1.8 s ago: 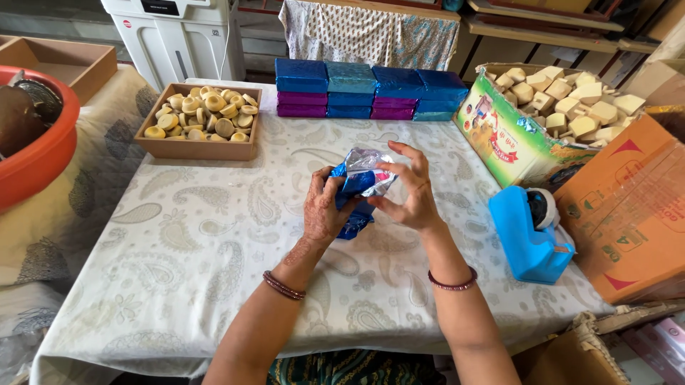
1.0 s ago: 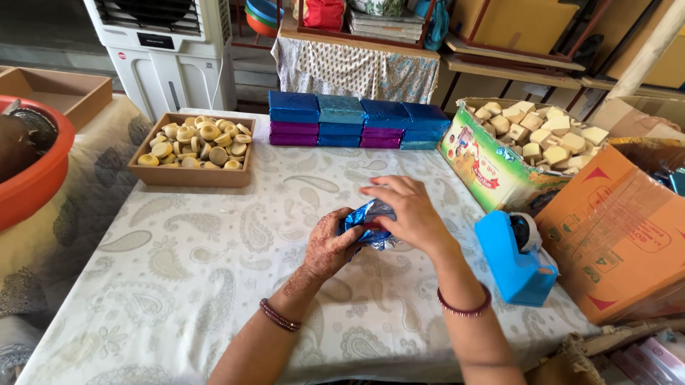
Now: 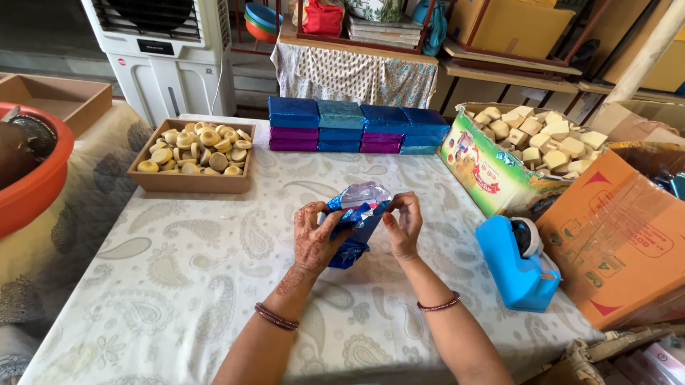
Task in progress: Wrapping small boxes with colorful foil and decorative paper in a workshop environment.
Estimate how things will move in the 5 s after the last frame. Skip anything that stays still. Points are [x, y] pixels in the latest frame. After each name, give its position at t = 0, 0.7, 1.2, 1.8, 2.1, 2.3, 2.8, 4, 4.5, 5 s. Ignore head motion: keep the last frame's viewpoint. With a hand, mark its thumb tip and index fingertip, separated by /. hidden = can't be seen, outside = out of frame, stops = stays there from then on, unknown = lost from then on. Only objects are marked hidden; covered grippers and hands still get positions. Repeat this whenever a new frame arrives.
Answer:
small box in blue foil wrap: [355, 222] [350, 223] [350, 223] [353, 223] [353, 223] [351, 224] [352, 226] [350, 232] [351, 233] [347, 236]
left hand: [351, 230]/[344, 211] [347, 229]/[348, 215] [354, 233]/[345, 213] [347, 229]/[347, 218] [348, 232]/[349, 220] [344, 230]/[346, 214] [352, 231]/[340, 224] [354, 227]/[339, 203] [352, 229]/[350, 219] [348, 226]/[346, 219]
right hand: [383, 215]/[392, 206] [358, 249]/[361, 209] [368, 224]/[372, 209] [364, 239]/[383, 218] [367, 229]/[368, 214] [362, 231]/[364, 220] [361, 224]/[371, 192] [365, 230]/[366, 187] [361, 222]/[358, 206] [361, 226]/[358, 220]

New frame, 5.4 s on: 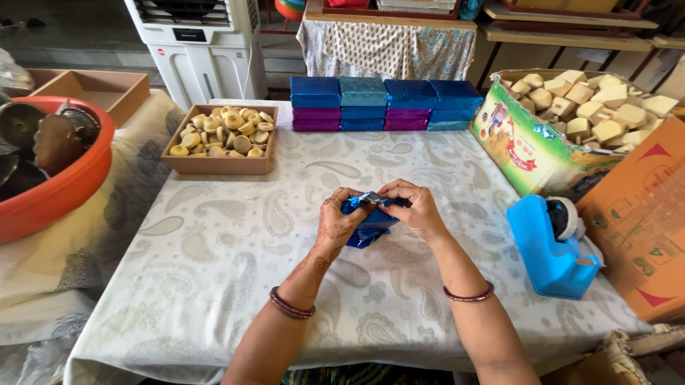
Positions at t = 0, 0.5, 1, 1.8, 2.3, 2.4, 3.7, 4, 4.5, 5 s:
small box in blue foil wrap: [369, 218] [367, 217] [368, 219] [368, 218] [369, 213] [369, 212] [368, 205] [373, 204] stops
left hand: [369, 206]/[366, 200] [357, 206]/[362, 194] [359, 205]/[367, 195] [361, 208]/[364, 200] [363, 210]/[365, 202] [370, 218]/[365, 204] [365, 196]/[369, 189] stops
right hand: [384, 209]/[378, 202] [385, 207]/[380, 200] [384, 205]/[379, 199] [385, 217]/[378, 205] [382, 204]/[378, 201] [385, 203]/[377, 199] [595, 253]/[599, 257] [596, 255]/[590, 254] [596, 261]/[594, 259] [592, 276]/[614, 272]

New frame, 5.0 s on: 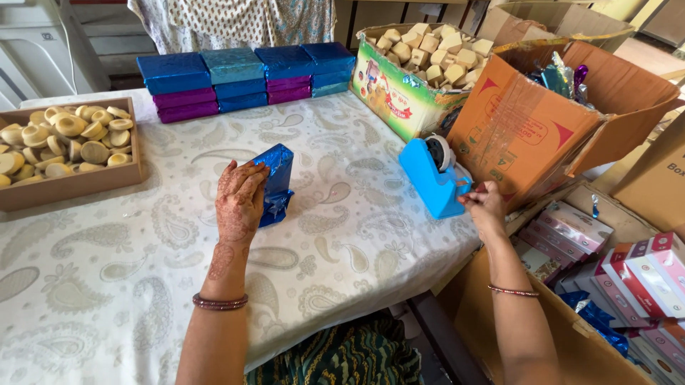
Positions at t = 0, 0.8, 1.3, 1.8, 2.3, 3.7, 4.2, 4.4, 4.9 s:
small box in blue foil wrap: [273, 183] [273, 179] [272, 178] [274, 178] [272, 176] [266, 181] [261, 181] [244, 170] [269, 151]
left hand: [263, 177]/[266, 169] [266, 179]/[262, 158] [266, 179]/[261, 151] [266, 183]/[265, 155] [272, 182]/[270, 165] [264, 172]/[261, 163] [259, 176]/[222, 143] [234, 171]/[183, 152] [263, 187]/[197, 156]
right hand: [462, 198]/[475, 190] [288, 150]/[296, 140] [284, 158]/[292, 144] [284, 160]/[290, 143] [288, 157]/[292, 148] [278, 183]/[273, 175] [277, 186]/[282, 185] [248, 232]/[255, 235] [288, 160]/[293, 149]

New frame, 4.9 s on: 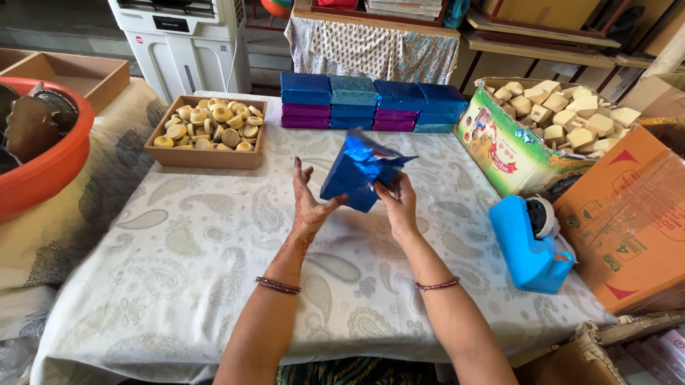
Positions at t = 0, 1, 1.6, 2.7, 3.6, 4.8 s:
small box in blue foil wrap: [362, 171] [359, 196] [359, 194] [360, 190] [357, 198] [354, 200]
left hand: [347, 202]/[301, 161] [358, 210]/[346, 189] [351, 210]/[350, 185] [352, 204]/[352, 175] [358, 212]/[335, 181] [348, 199]/[321, 177]
right hand: [377, 183]/[384, 174] [353, 205]/[368, 194] [361, 196]/[371, 193] [355, 219]/[381, 177] [352, 212]/[370, 189] [361, 192]/[391, 163]

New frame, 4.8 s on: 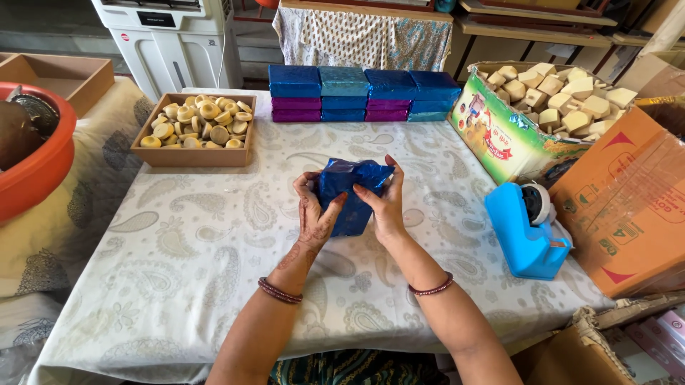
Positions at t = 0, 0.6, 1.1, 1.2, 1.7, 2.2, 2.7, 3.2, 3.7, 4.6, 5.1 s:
left hand: [343, 195]/[314, 174] [332, 185]/[296, 170] [331, 185]/[299, 180] [332, 184]/[302, 183] [340, 185]/[321, 189] [328, 190]/[332, 187] [339, 199]/[334, 181] [354, 206]/[346, 182] [356, 207]/[348, 185] [340, 192]/[331, 163] [321, 182]/[305, 153]
right hand: [356, 187]/[385, 156] [351, 191]/[372, 175] [351, 194]/[363, 183] [350, 192]/[358, 185] [355, 190]/[351, 185] [354, 190]/[350, 183] [354, 189]/[350, 181] [360, 176]/[368, 158] [338, 166]/[332, 155] [358, 188]/[356, 163] [356, 186]/[365, 170]

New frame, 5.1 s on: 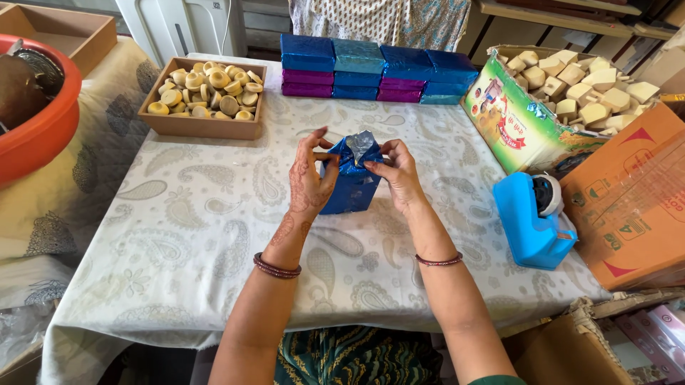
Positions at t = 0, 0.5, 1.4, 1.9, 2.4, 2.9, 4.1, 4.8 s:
small box in blue foil wrap: [351, 174] [352, 175] [349, 177] [348, 182] [351, 184] [348, 190] stops
left hand: [333, 158]/[319, 127] [338, 164]/[332, 139] [345, 168]/[346, 147] [347, 170]/[348, 149] [351, 172]/[351, 159] [345, 174]/[347, 167] stops
right hand: [368, 165]/[378, 149] [372, 160]/[385, 145] [365, 170]/[385, 160] [362, 173]/[366, 172] [366, 173]/[367, 151] [364, 180]/[358, 168] [368, 181]/[359, 168] [366, 193]/[359, 174]

